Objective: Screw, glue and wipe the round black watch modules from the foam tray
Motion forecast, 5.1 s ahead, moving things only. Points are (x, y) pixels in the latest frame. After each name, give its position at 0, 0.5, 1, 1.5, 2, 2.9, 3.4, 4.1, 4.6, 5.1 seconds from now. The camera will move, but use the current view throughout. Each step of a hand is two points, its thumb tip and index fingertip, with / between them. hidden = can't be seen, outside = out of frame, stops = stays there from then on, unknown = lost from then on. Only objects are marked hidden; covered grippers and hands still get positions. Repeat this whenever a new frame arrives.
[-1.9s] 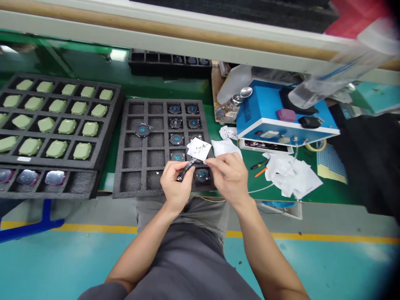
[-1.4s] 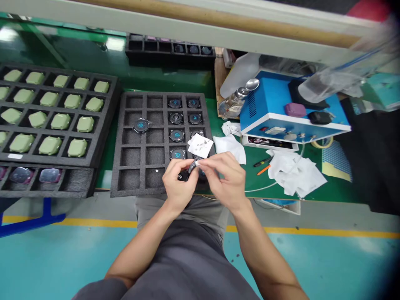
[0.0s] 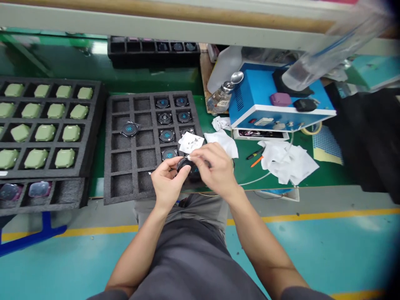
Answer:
small white wiping cloth: (189, 157) (200, 158) (207, 150) (186, 162) (201, 154) hidden hidden (183, 170) (183, 166) (183, 162)
left hand: (189, 166)/(184, 159) (187, 165)/(180, 160) (190, 168)/(184, 168) (188, 168)/(184, 168) (186, 165)/(178, 155) (191, 168)/(187, 161) (190, 167)/(185, 162) (189, 167)/(183, 161) (191, 168)/(188, 162) (192, 167)/(186, 160)
right hand: (197, 158)/(192, 160) (203, 157)/(198, 159) (208, 151)/(204, 152) (194, 164)/(187, 162) (205, 157)/(201, 154) (205, 160)/(200, 163) (208, 161)/(203, 164) (187, 165)/(185, 168) (191, 161)/(185, 163) (193, 160)/(187, 161)

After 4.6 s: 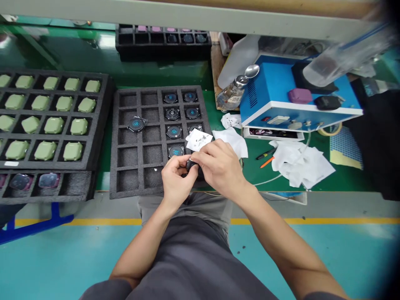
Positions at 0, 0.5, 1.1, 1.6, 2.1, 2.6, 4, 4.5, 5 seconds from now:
round black watch module: (191, 165) (189, 164) (186, 162) (190, 162) (183, 166) (188, 164) (188, 168) (191, 167) (194, 167)
small white wiping cloth: (189, 163) (188, 159) (192, 156) (205, 161) (185, 160) hidden (194, 163) (197, 160) (200, 157)
left hand: (197, 166)/(194, 159) (198, 165)/(192, 157) (194, 163)/(182, 157) (195, 165)/(190, 156) (194, 162)/(188, 153) (197, 165)/(187, 157) (195, 165)/(193, 162) unknown
right hand: (197, 158)/(191, 160) (199, 157)/(193, 157) (200, 156)/(194, 157) (208, 158)/(206, 151) (192, 156)/(186, 153) (198, 155)/(190, 150) (197, 159)/(192, 159) unknown

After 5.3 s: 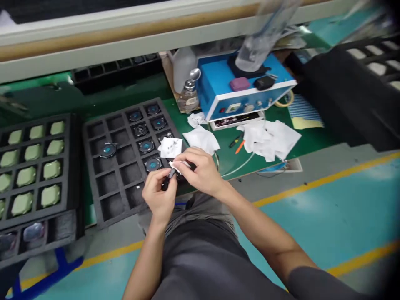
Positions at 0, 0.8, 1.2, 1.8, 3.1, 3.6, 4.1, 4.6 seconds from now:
round black watch module: (170, 177) (163, 183) (167, 175) (164, 177) (161, 178) (160, 177) (163, 181) (166, 175)
small white wiping cloth: (174, 166) (164, 177) (172, 169) (167, 168) (172, 168) (163, 178) (165, 174) (175, 167)
left hand: (173, 173)/(172, 169) (173, 177)/(166, 176) (172, 178)/(163, 176) (168, 177)/(159, 176) (167, 181)/(157, 186) (165, 180)/(155, 182) (170, 180)/(164, 175) (172, 178)/(162, 175)
right hand: (173, 164)/(172, 167) (172, 171)/(168, 173) (174, 167)/(170, 169) (171, 165)/(169, 168) (179, 168)/(173, 168) (168, 177)/(163, 180) (167, 177)/(165, 178) (176, 165)/(173, 168)

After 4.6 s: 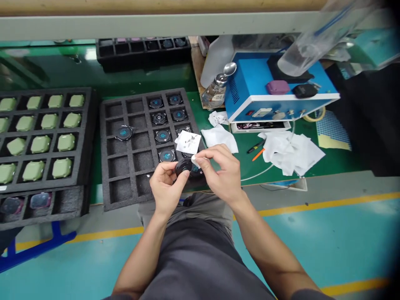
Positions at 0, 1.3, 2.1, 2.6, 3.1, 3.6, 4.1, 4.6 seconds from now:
round black watch module: (183, 167) (174, 167) (168, 165) (166, 164) (166, 164) (175, 168) (178, 167) (174, 166)
small white wiping cloth: (195, 160) (184, 163) (188, 152) (177, 164) (174, 167) (176, 160) (179, 161) (186, 165)
left hand: (189, 171)/(179, 166) (179, 170)/(166, 168) (171, 167)/(165, 163) (167, 166)/(163, 162) (169, 166)/(163, 161) (183, 170)/(175, 161) (187, 170)/(179, 163) (181, 168)/(172, 162)
right hand: (197, 158)/(193, 161) (188, 164)/(184, 165) (192, 144)/(189, 146) (186, 157)/(184, 156) (179, 162)/(178, 159) (184, 161)/(180, 163) (189, 165)/(181, 165) (194, 161)/(190, 160)

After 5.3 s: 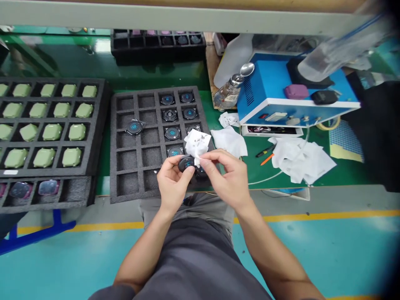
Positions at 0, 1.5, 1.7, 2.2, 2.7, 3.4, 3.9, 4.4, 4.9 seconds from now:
round black watch module: (186, 164) (182, 164) (184, 162) (186, 160) (189, 160) (193, 163) (192, 160) stops
small white wiping cloth: (197, 160) (205, 162) (209, 161) (221, 163) stops
orange pointed stick: (267, 159) (267, 159) (267, 159) (267, 159) (267, 159) (267, 159) (267, 159) (264, 157) (315, 149)
left hand: (195, 167)/(185, 159) (190, 166)/(182, 160) (190, 165)/(182, 159) (192, 163)/(186, 150) (194, 163)/(188, 154) (196, 167)/(191, 164) (196, 163)/(190, 159) (197, 162)/(186, 155) (197, 162)/(186, 156)
right hand: (204, 160)/(199, 160) (212, 161)/(211, 157) (217, 162)/(214, 158) (233, 165)/(229, 162) (235, 133)/(232, 131) (234, 139)/(233, 137) (271, 138)/(272, 137) (267, 156)/(263, 158) (345, 146)/(329, 135)

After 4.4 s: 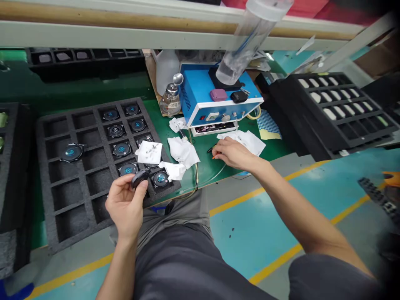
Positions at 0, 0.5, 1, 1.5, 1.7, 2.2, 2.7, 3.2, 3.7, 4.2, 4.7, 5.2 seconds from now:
round black watch module: (140, 178) (140, 179) (139, 180) (148, 185) (147, 187) (148, 187) (148, 188) (148, 188) (146, 189) (144, 187) (142, 191) (138, 188)
small white wiping cloth: (173, 171) (173, 171) (174, 172) (165, 174) (161, 176) (160, 176) (158, 178) (158, 179) (154, 184) (154, 188) (150, 181) (154, 169)
orange pointed stick: (214, 157) (240, 145) (186, 180) (198, 176) (204, 173) (203, 170) (198, 166) (197, 163) (192, 166) hidden hidden hidden
left hand: (147, 181)/(134, 177) (146, 181)/(134, 178) (145, 183)/(134, 179) (153, 187)/(148, 182) (153, 188)/(150, 183) (153, 188)/(151, 184) (153, 188)/(152, 182) (153, 189)/(151, 183) (153, 189)/(149, 185) (149, 190)/(140, 192) (148, 190)/(140, 194) (143, 189)/(134, 178)
right hand: (216, 155)/(214, 157) (255, 140)/(246, 132) (189, 184)/(182, 172) (178, 180)/(169, 177) (173, 178)/(164, 178) (171, 177)/(163, 179) (168, 179)/(160, 180) (168, 179)/(159, 182) (164, 186)/(154, 190) (168, 187)/(161, 190) (152, 171)/(152, 172) (172, 165)/(170, 163)

